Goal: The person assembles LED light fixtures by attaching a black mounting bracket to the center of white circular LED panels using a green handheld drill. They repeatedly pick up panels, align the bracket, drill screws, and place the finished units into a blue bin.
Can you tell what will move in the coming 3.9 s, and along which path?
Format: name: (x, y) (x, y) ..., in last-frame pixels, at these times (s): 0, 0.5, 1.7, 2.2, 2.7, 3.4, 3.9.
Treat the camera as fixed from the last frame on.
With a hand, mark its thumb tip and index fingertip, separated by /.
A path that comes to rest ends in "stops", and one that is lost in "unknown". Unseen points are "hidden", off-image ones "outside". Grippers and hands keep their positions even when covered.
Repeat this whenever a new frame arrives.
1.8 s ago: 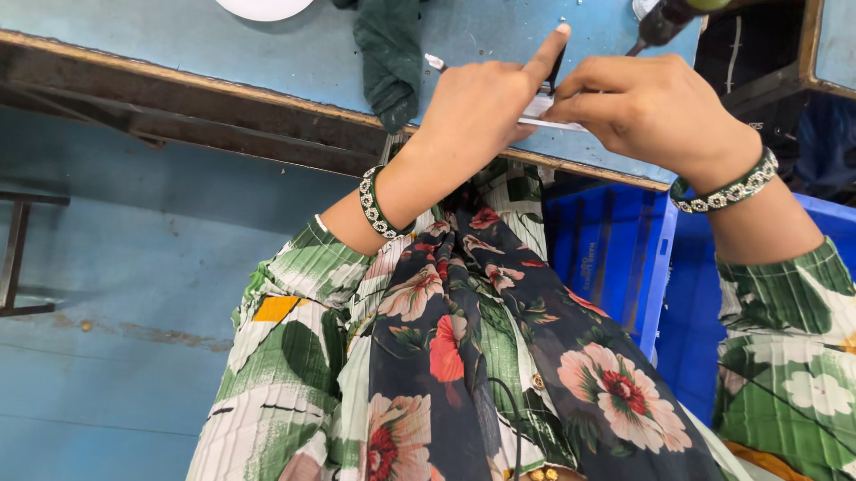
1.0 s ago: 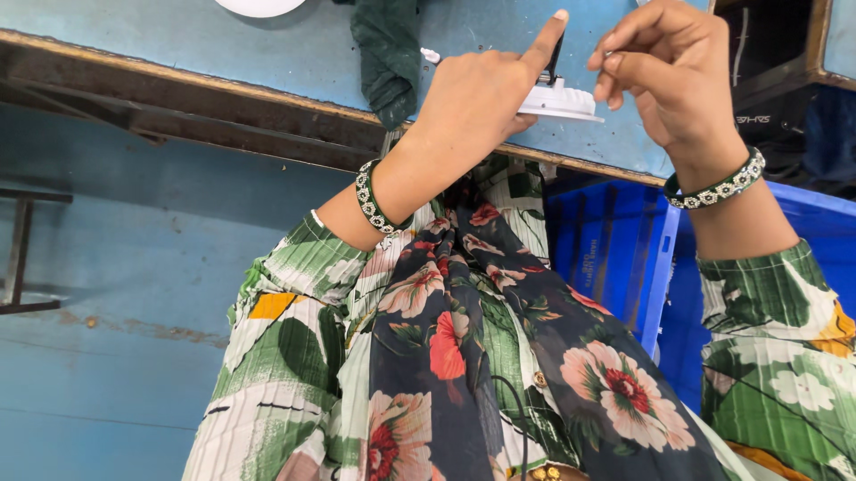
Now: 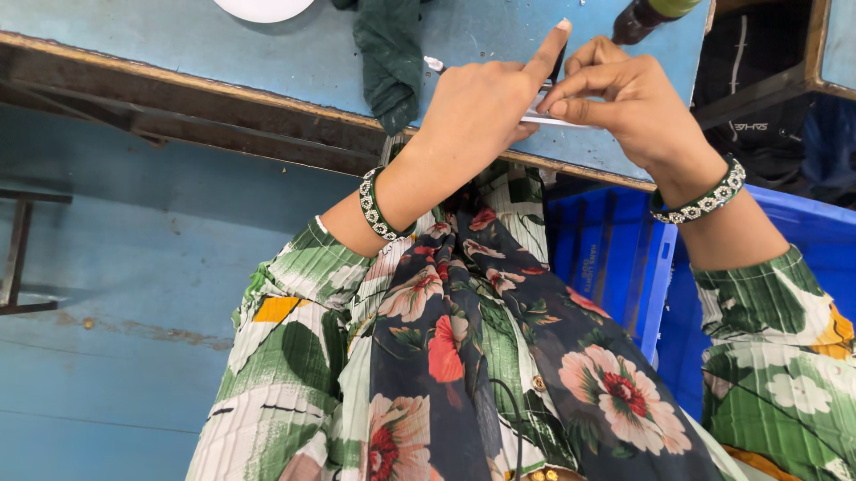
green handheld drill: (655, 12) (655, 12) (655, 12) (753, 3) (799, 11) hidden (770, 1)
right hand: (555, 118)/(549, 102) (556, 116)/(549, 103) (625, 72)/(645, 55) outside (773, 10)/(708, 45) (740, 13)/(722, 14) outside

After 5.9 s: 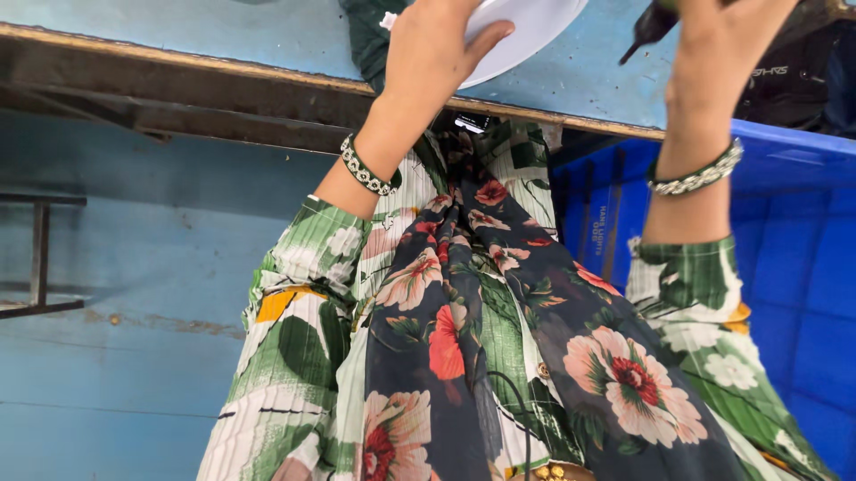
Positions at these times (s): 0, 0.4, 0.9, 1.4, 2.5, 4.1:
white round assembled LED light with black clips: (515, 27) (518, 27) (513, 120) (535, 209) (646, 315) hidden
left hand: (507, 26)/outside (500, 32)/outside (484, 102)/(471, 51) (483, 182)/(481, 160) (172, 77)/(187, 83) (189, 64)/(122, 65)

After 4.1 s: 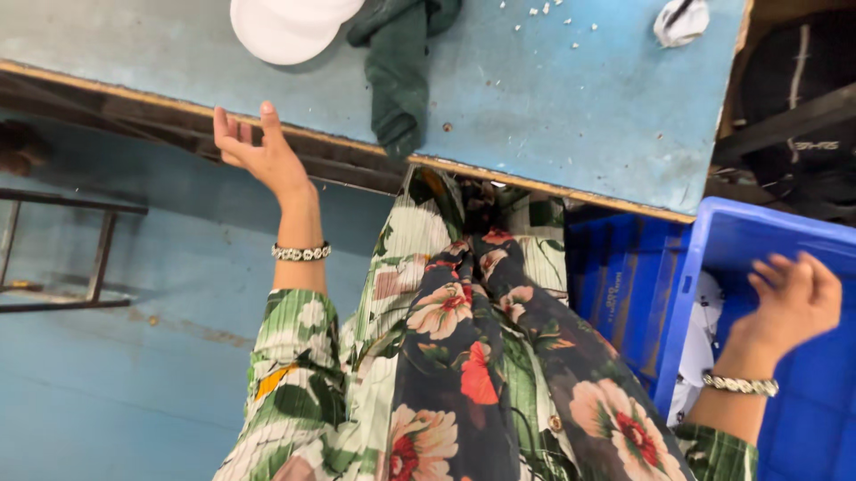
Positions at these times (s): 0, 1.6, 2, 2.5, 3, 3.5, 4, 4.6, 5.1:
white round housing with exposed LEDs: hidden outside (463, 20) (561, 87) (567, 96) stops
dark green cloth: (399, 67) (399, 67) (399, 67) (399, 67) (399, 67) (417, 19) (465, 187) (512, 237) (547, 254)
left hand: (268, 108)/(219, 109) outside (449, 95)/(450, 75) (522, 147)/(545, 133) (452, 77)/(418, 4) (426, 32)/(432, 7) (451, 126)/(461, 109) (554, 265)/(544, 168) (479, 156)/(560, 152)
right hand: (799, 264)/(797, 257) (639, 114)/(644, 135) (645, 117)/(648, 137) (648, 117)/(646, 140) (647, 118)/(646, 139) (656, 116)/(652, 138) (544, 186)/(518, 148) (485, 217)/(481, 197) (504, 251)/(528, 204)

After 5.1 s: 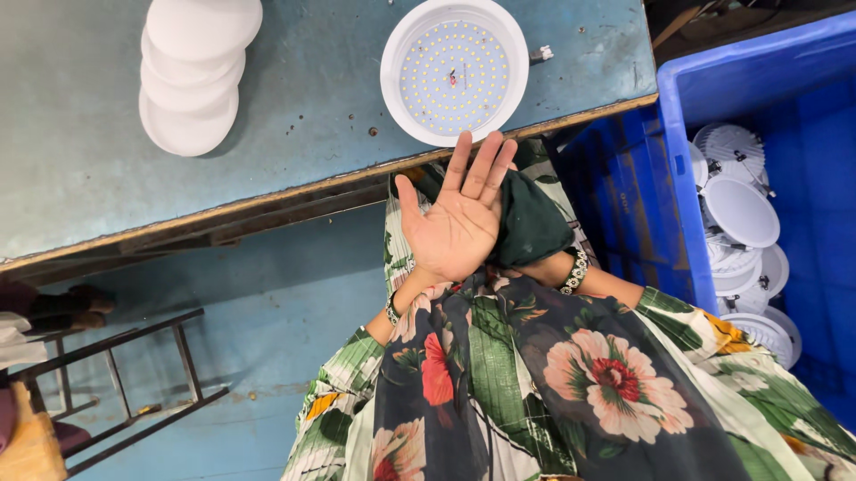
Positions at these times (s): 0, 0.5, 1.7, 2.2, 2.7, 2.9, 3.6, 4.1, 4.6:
dark green cloth: (528, 220) (525, 213) (539, 194) (448, 193) (415, 175) (421, 186) (378, 220) (348, 204) (382, 238)
left hand: (393, 171)/(471, 131) (435, 200)/(496, 139) (437, 193)/(509, 147) (414, 215)/(447, 148) (416, 227)/(445, 174) (396, 194)/(404, 142) (368, 158)/(391, 158) (306, 160)/(348, 154) (400, 184)/(419, 170)
right hand: (479, 238)/(481, 184) (517, 173)/(507, 171) (539, 132)/(522, 147) (457, 225)/(438, 172) (417, 210)/(409, 143) (426, 250)/(413, 174) (429, 321)/(390, 243) (526, 135)/(447, 153) (448, 258)/(398, 187)

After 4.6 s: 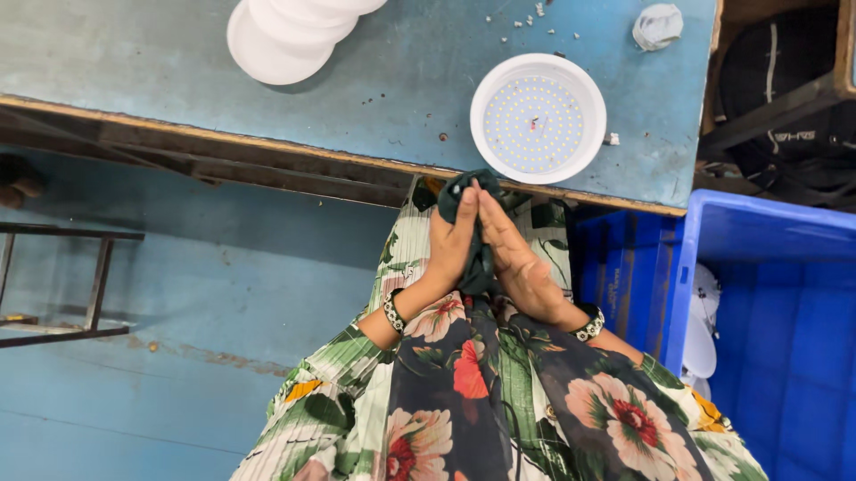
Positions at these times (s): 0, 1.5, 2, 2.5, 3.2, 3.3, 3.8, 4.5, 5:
dark green cloth: (471, 227) (428, 76) stops
white round diffuser cover: outside outside outside outside outside outside outside (313, 40) (523, 127)
left hand: (471, 193)/(483, 189) (379, 26)/outside (315, 14)/outside (323, 15)/outside outside outside outside (260, 66)/(255, 57) (447, 116)/(458, 121)
right hand: (546, 264)/(480, 193) (610, 165)/(612, 167) (608, 169)/(613, 168) (609, 169)/(615, 168) (611, 170)/(616, 169) (612, 170)/(617, 169) (617, 165)/(620, 164) (616, 157)/(612, 154) (633, 155)/(571, 129)

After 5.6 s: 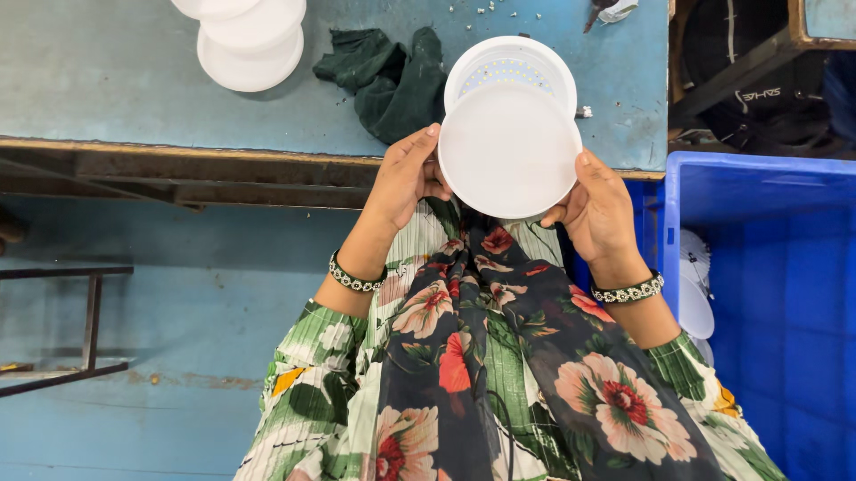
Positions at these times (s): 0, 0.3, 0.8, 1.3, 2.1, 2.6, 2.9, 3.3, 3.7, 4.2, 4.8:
white round diffuser cover: (510, 150) (516, 142) (516, 146) (514, 154) (513, 103) (513, 102) (515, 102) (519, 103) (518, 106) (514, 108) (527, 120)
left hand: (431, 128)/(458, 140) (435, 131)/(460, 134) (436, 139)/(456, 120) (452, 149)/(460, 117) (464, 108)/(469, 73) (479, 114)/(470, 72) (481, 111)/(472, 69) (479, 114)/(472, 70) (478, 118)/(472, 74) (496, 108)/(489, 63) (530, 115)/(522, 61)
right hand: (586, 154)/(551, 143) (586, 153)/(561, 137) (583, 175)/(575, 150) (561, 189)/(561, 144) (533, 159)/(560, 94) (523, 163)/(551, 97) (518, 163)/(550, 101) (520, 163)/(546, 107) (527, 154)/(544, 113) (516, 130)/(541, 87) (509, 130)/(544, 71)

